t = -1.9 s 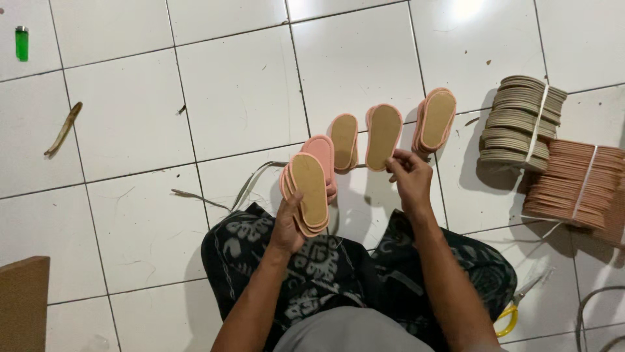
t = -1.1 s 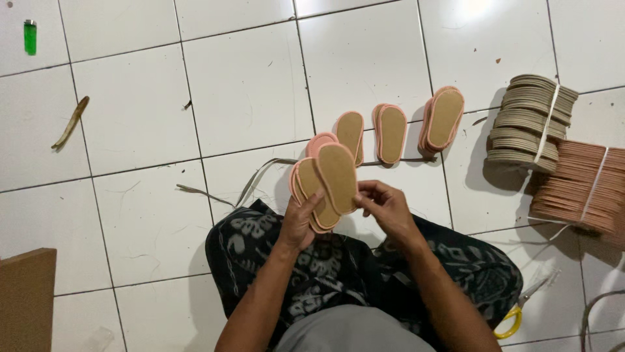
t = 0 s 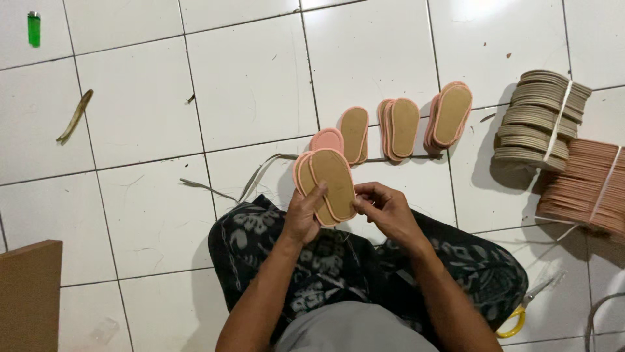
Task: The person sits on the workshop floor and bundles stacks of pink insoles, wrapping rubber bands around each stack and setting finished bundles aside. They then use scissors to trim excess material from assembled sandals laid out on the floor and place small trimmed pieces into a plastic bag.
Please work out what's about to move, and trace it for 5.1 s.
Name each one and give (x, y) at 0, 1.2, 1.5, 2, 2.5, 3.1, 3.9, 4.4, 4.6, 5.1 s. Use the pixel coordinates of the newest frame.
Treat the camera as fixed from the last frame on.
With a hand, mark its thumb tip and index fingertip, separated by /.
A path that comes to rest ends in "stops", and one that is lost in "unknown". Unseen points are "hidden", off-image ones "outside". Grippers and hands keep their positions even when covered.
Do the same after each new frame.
handful of pink and tan insoles: (320, 189) (309, 188) (312, 187) (401, 132) hidden hidden hidden hidden hidden hidden
small stack of pink and tan insoles: (353, 135) (353, 135) (353, 135) (353, 135) (353, 135) (361, 136) (372, 145) hidden hidden hidden
stack of pink and tan insoles: (399, 129) (399, 129) (399, 129) (399, 129) (413, 114) (413, 106) (464, 248) (477, 272) (466, 253) (409, 217)
left hand: (319, 182)/(324, 166) (295, 177)/(316, 161) (295, 175)/(319, 160) (328, 164)/(324, 143) (358, 131)/(337, 104) (363, 131)/(351, 115) (364, 135)/(381, 135) (402, 209)/(395, 149) (400, 214)/(397, 157) (381, 198)/(375, 155)
right hand: (358, 200)/(353, 192) (388, 170)/(390, 162) (372, 163)/(381, 151) (401, 159)/(403, 150) (390, 142)/(419, 143) (384, 144)/(402, 147) (372, 187)/(409, 157) (384, 202)/(392, 188) (378, 200)/(398, 168) (380, 201)/(389, 171)

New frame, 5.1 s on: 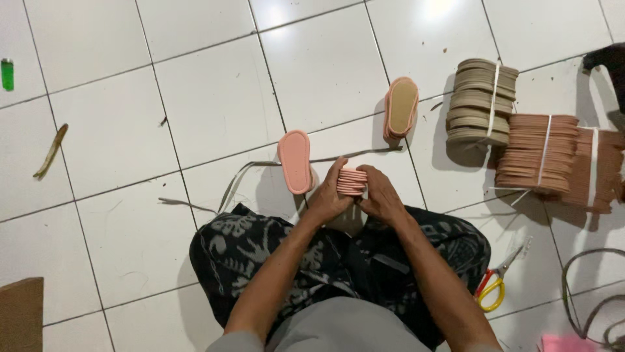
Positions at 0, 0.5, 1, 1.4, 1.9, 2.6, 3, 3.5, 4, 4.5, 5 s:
stack of pink and tan insoles: (352, 182) (351, 175) (301, 171) hidden hidden hidden hidden hidden hidden hidden hidden
thick stack of pink and tan insoles: (400, 109) (400, 109) (400, 109) (400, 109) (400, 109) (400, 109) (400, 109) (400, 109) (400, 109) (388, 100) (356, 180)
left hand: (355, 194)/(343, 154) (346, 218)/(339, 198) (296, 167)/(281, 155) (302, 152)/(284, 147) (272, 137)/(297, 128) (268, 155)/(293, 143) (268, 151)/(284, 135) (274, 153)/(270, 133) (255, 165)/(251, 147) (227, 191)/(230, 172) (356, 206)/(353, 165)
right hand: (355, 197)/(358, 167) (364, 191)/(365, 160) (324, 164)/(327, 150) (311, 155)/(322, 136) (322, 131)/(319, 129) (325, 137)/(317, 136) (327, 135)/(320, 134) (326, 134)/(318, 130) (412, 115)/(439, 118) (380, 119)/(408, 104) (384, 184)/(372, 172)

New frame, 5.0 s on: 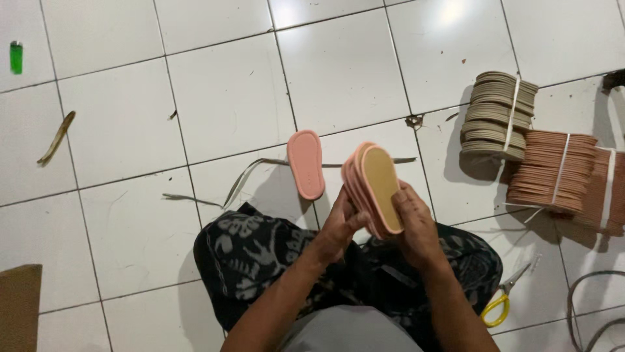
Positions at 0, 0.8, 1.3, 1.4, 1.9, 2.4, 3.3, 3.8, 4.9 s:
thick stack of pink and tan insoles: (374, 190) (347, 224) (341, 218) (340, 220) (314, 225) (333, 219) (328, 222) (336, 216) (324, 218)
small stack of pink and tan insoles: hidden hidden (397, 199) (376, 202) (363, 144) (353, 135) stops
left hand: (369, 214)/(366, 171) (342, 213)/(350, 189) (341, 216)/(341, 189) (342, 219)/(342, 189) (316, 225)/(321, 198) (332, 220)/(332, 195) (327, 217)/(335, 192) (327, 216)/(334, 193) (323, 205)/(329, 189)
right hand: (397, 193)/(384, 180) (366, 229)/(386, 190) (401, 206)/(401, 185) (388, 207)/(388, 186) (367, 146)/(371, 142) (365, 224)/(360, 209) (409, 170)/(409, 161) (412, 131)/(429, 125) (376, 142)/(378, 136)

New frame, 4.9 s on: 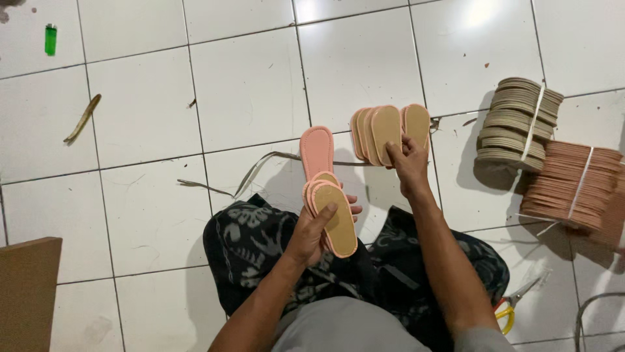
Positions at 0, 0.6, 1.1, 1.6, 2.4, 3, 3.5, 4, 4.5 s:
thick stack of pink and tan insoles: (331, 214) (329, 215) (332, 208) (340, 199) (326, 202) (393, 164) (395, 133) (412, 120) (409, 139)
small stack of pink and tan insoles: (365, 135) (360, 129) (361, 130) (361, 130) (361, 130) (361, 130) (356, 130) (365, 126) (384, 146)
left hand: (332, 202)/(338, 187) (318, 206)/(334, 188) (332, 202)/(341, 184) (341, 194)/(343, 174) (323, 188)/(334, 172) (373, 188)/(367, 172) (360, 139)/(334, 133) (367, 143)/(353, 130) (383, 148)/(376, 144)
right hand: (389, 143)/(392, 136) (347, 151)/(375, 118) (385, 201)/(383, 189) (379, 208)/(377, 196) (376, 178)/(378, 161) (398, 177)/(399, 170) (386, 141)/(422, 133) (406, 137)/(426, 122) (403, 156)/(421, 137)

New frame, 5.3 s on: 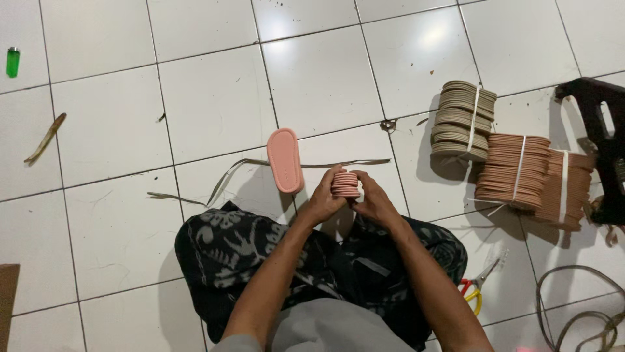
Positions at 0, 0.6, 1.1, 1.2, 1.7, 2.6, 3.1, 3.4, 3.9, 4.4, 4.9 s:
grey tying strap: (245, 161) (245, 161) (245, 161) (245, 161) (245, 161) (248, 165) (252, 169) (249, 167) (262, 165) (278, 143) (285, 144)
thick stack of pink and tan insoles: (345, 184) (347, 190) (346, 192) (350, 195) (307, 155) hidden hidden hidden hidden hidden hidden
left hand: (350, 194)/(344, 165) (345, 202)/(342, 171) (339, 200)/(346, 171) (346, 208)/(348, 177) (278, 156)/(269, 147) (292, 156)/(283, 145) (295, 158)/(288, 146) (299, 154)/(291, 141) (270, 176)/(253, 155) (267, 165)/(264, 178) (268, 128)/(276, 133)
right hand: (348, 201)/(351, 171) (358, 204)/(355, 178) (355, 206)/(350, 180) (357, 206)/(353, 180) (306, 153)/(312, 140) (344, 163)/(350, 161) (325, 148)/(333, 156) (304, 153)/(305, 157) (298, 155)/(296, 144) (292, 153)/(294, 147) (291, 150)/(291, 157)

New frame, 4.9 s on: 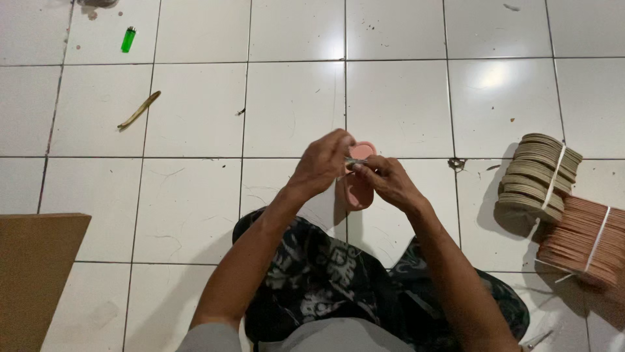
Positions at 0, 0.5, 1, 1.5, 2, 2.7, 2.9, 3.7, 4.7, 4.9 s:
grey tying strap: (353, 161) (351, 176) (357, 167) (358, 174) (365, 177) (365, 180) (367, 181) (364, 177) (358, 169) (352, 169)
left hand: (346, 143)/(350, 150) (352, 172)/(350, 169) (353, 158)/(355, 173) (344, 166)/(345, 171) (338, 159)/(343, 163) (339, 162)/(342, 171) (340, 164)/(344, 173) (341, 161)/(346, 171) (357, 168)/(356, 164) (351, 171)/(349, 160)
right hand: (358, 168)/(354, 174) (359, 177)/(357, 172) (356, 175)/(365, 165) (377, 178)/(376, 172) (379, 178)/(389, 181) (389, 160)/(389, 175) (391, 159)/(390, 173) (374, 181)/(380, 173) (358, 176)/(359, 172) (359, 171)/(357, 167)

